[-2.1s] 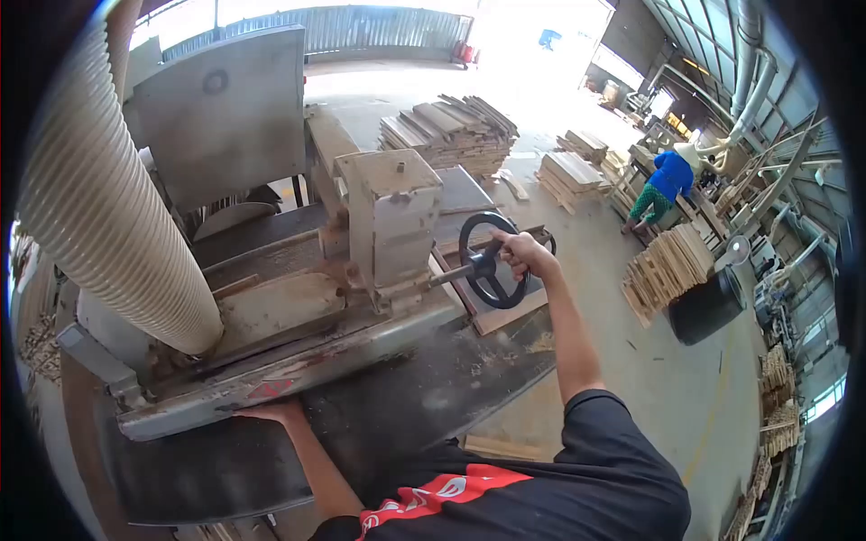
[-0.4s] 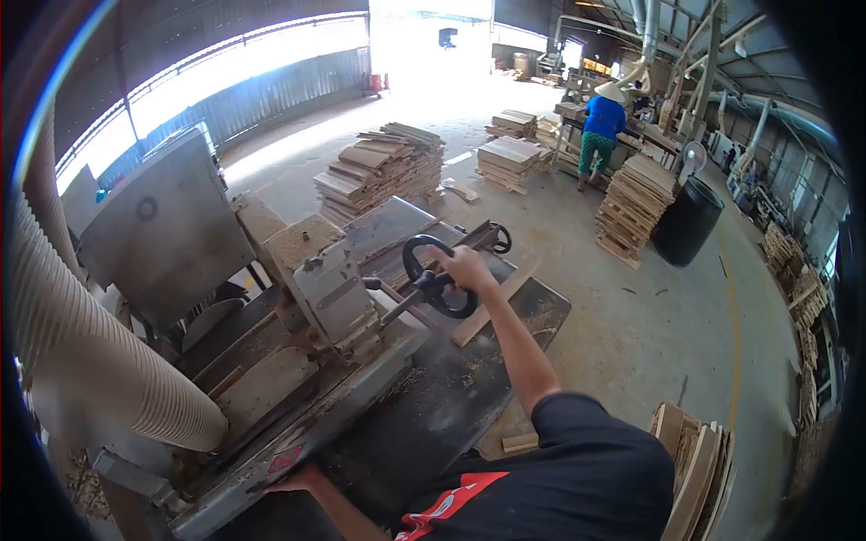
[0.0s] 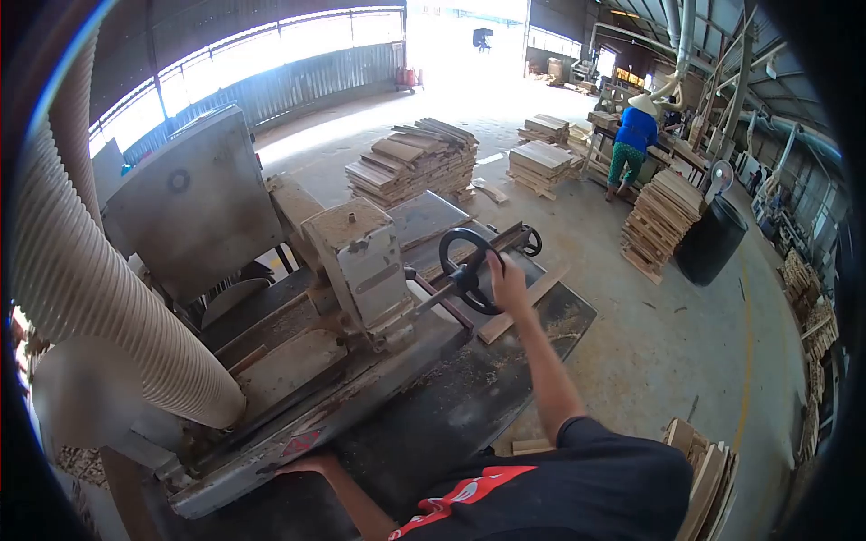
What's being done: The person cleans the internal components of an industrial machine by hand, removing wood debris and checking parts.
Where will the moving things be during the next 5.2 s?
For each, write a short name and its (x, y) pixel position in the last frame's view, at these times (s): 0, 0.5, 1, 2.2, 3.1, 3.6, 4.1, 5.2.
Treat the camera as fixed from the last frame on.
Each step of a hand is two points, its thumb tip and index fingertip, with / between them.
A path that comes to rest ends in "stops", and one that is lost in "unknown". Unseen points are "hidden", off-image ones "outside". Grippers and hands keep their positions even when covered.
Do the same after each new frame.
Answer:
black spoked handwheel: (472, 272) (466, 270) (466, 274) (438, 309) stops
white ribbed dust hose: (108, 311) (108, 311) (108, 311) (187, 408) (182, 417) (179, 410) (173, 419) (114, 367)
left hand: (276, 474)/(276, 442) (280, 474)/(278, 443) (276, 476)/(278, 432) (229, 390)/(185, 394) (230, 392)/(181, 397) (227, 391)/(185, 396) (229, 393)/(178, 396) (230, 396)/(176, 399)
right hand: (489, 255)/(491, 263) (468, 223)/(476, 228) (492, 253)/(493, 261) (339, 330)/(335, 325) (340, 332)/(338, 328) (337, 331)/(337, 323) (339, 331)/(332, 329) (342, 342)/(343, 337)

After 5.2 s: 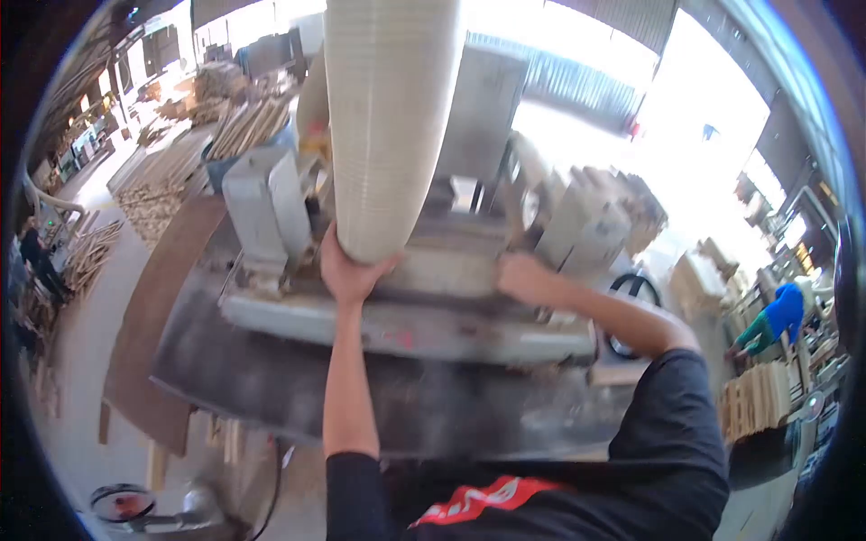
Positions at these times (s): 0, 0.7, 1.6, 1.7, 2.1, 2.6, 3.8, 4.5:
white ribbed dust hose: (387, 128) (408, 49) (420, 33) (414, 29) (408, 70) (386, 119) (374, 235) (374, 250)

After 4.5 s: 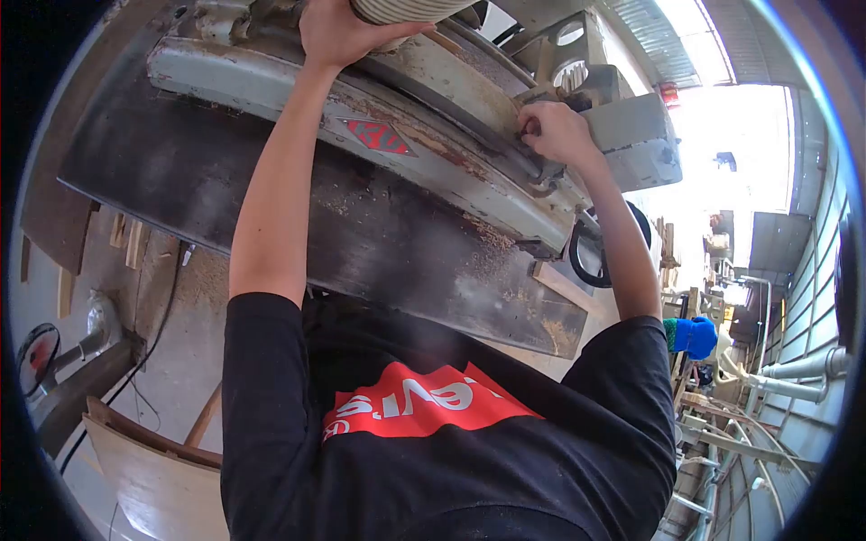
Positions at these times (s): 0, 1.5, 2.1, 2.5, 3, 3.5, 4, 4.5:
white ribbed dust hose: (406, 8) outside outside outside outside hidden hidden outside
grey metal cover plate: (457, 85) (457, 85) (457, 85) (457, 85) (457, 85) (457, 85) (479, 92) (488, 87)
left hand: (426, 26)/outside (425, 20)/outside (424, 29)/outside (429, 35)/outside (421, 35)/outside (433, 37)/outside (431, 26)/outside (451, 24)/outside
right hand: (523, 134)/(526, 127) (538, 117)/(545, 113) (535, 254)/(541, 239) (531, 231)/(529, 219) (501, 37)/(483, 32) (476, 6)/outside (483, 1)/outside outside

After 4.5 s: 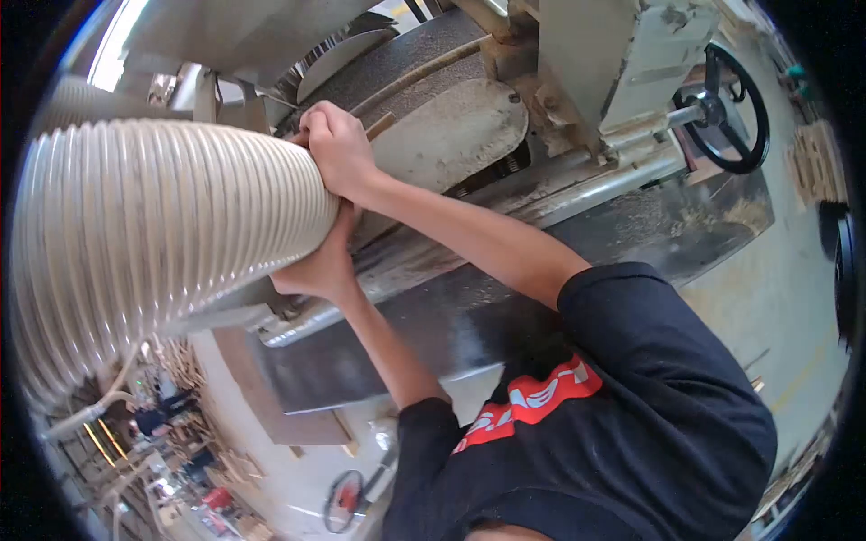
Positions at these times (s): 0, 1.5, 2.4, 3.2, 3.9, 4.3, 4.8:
white ribbed dust hose: (162, 223) (233, 229) (238, 255) (244, 244) (247, 265) (235, 257) (210, 220)
grey metal cover plate: (447, 135) (407, 155) (411, 152) (412, 152) (414, 150) (412, 151) (427, 142)
thin wood sliver: hidden (463, 172) (464, 173) (466, 171) (468, 171) (470, 170) (487, 154)
left hand: (344, 188)/(282, 206) (346, 210)/(277, 218) (353, 208)/(269, 225) (344, 207)/(297, 212) (346, 212)/(320, 211) (344, 214)/(293, 219) (333, 210)/(262, 221)
right hand: (310, 113)/(310, 124) (475, 137)/(484, 129) (494, 155)/(500, 149) (500, 148)/(503, 149) (501, 145)/(509, 148) (503, 145)/(508, 146) (599, 236)/(577, 215)

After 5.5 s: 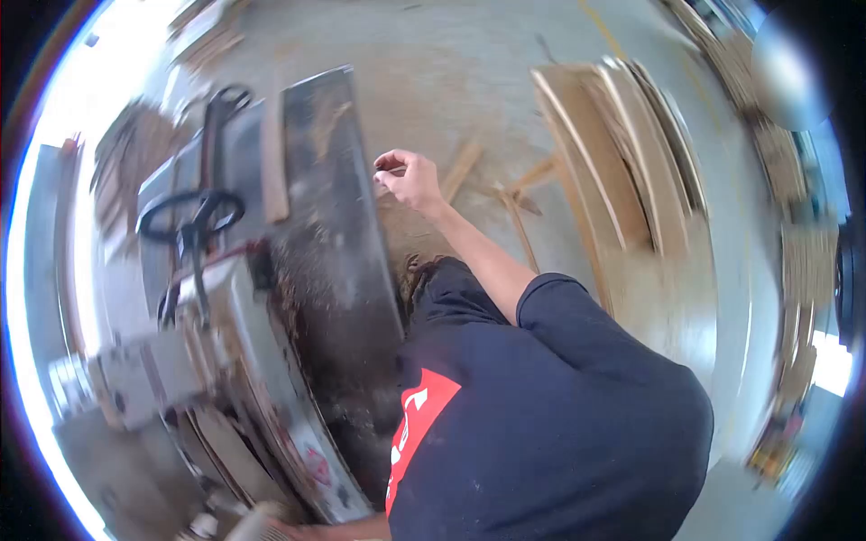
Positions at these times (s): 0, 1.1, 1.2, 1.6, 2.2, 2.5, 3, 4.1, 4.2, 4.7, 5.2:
white ribbed dust hose: (254, 525) outside outside outside outside outside outside stops
grey metal cover plate: (233, 460) (231, 450) (231, 449) (234, 450) (233, 454) (238, 471) (223, 460) (231, 433) stops
thin wood sliver: (245, 425) (245, 425) (245, 425) (245, 425) (245, 425) (245, 425) hidden (261, 446) (260, 445) (258, 449) (268, 454)
left hand: (271, 527)/outside (263, 517)/outside (264, 515)/outside (263, 515)/outside (270, 517)/outside (265, 524)/outside (222, 457)/(209, 465) (183, 418)/(199, 428) stops
right hand: (380, 174)/(380, 163) (335, 202)/(327, 197) (336, 204)/(328, 200) (336, 206)/(326, 203) (304, 200)/(300, 193) (168, 375)/(163, 378) (245, 434)/(232, 427) (248, 436)/(246, 430) (249, 435)/(247, 429) (242, 440)/(241, 433) (260, 453)/(253, 433)

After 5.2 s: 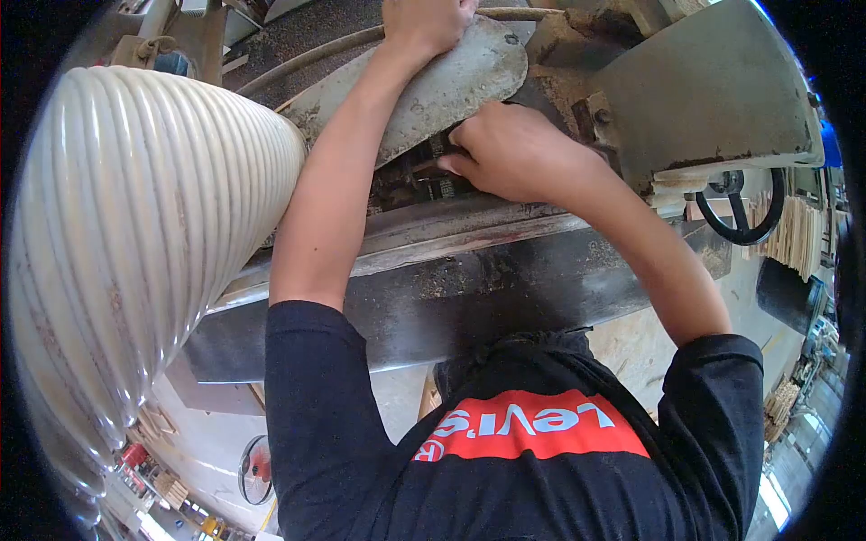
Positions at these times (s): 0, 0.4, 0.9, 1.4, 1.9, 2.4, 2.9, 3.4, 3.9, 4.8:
thin wood sliver: (428, 166) (443, 160) (427, 170) (435, 164) (437, 166) (438, 164) (447, 161) (436, 165) stops
right hand: (449, 165)/(481, 152) (458, 166)/(504, 152) (451, 160)/(498, 147) (461, 162)/(500, 152) (483, 166)/(459, 158) (480, 164)/(455, 160) (491, 158)/(510, 144) (463, 161)/(499, 161) (468, 161)/(504, 158) (462, 169)/(493, 157)

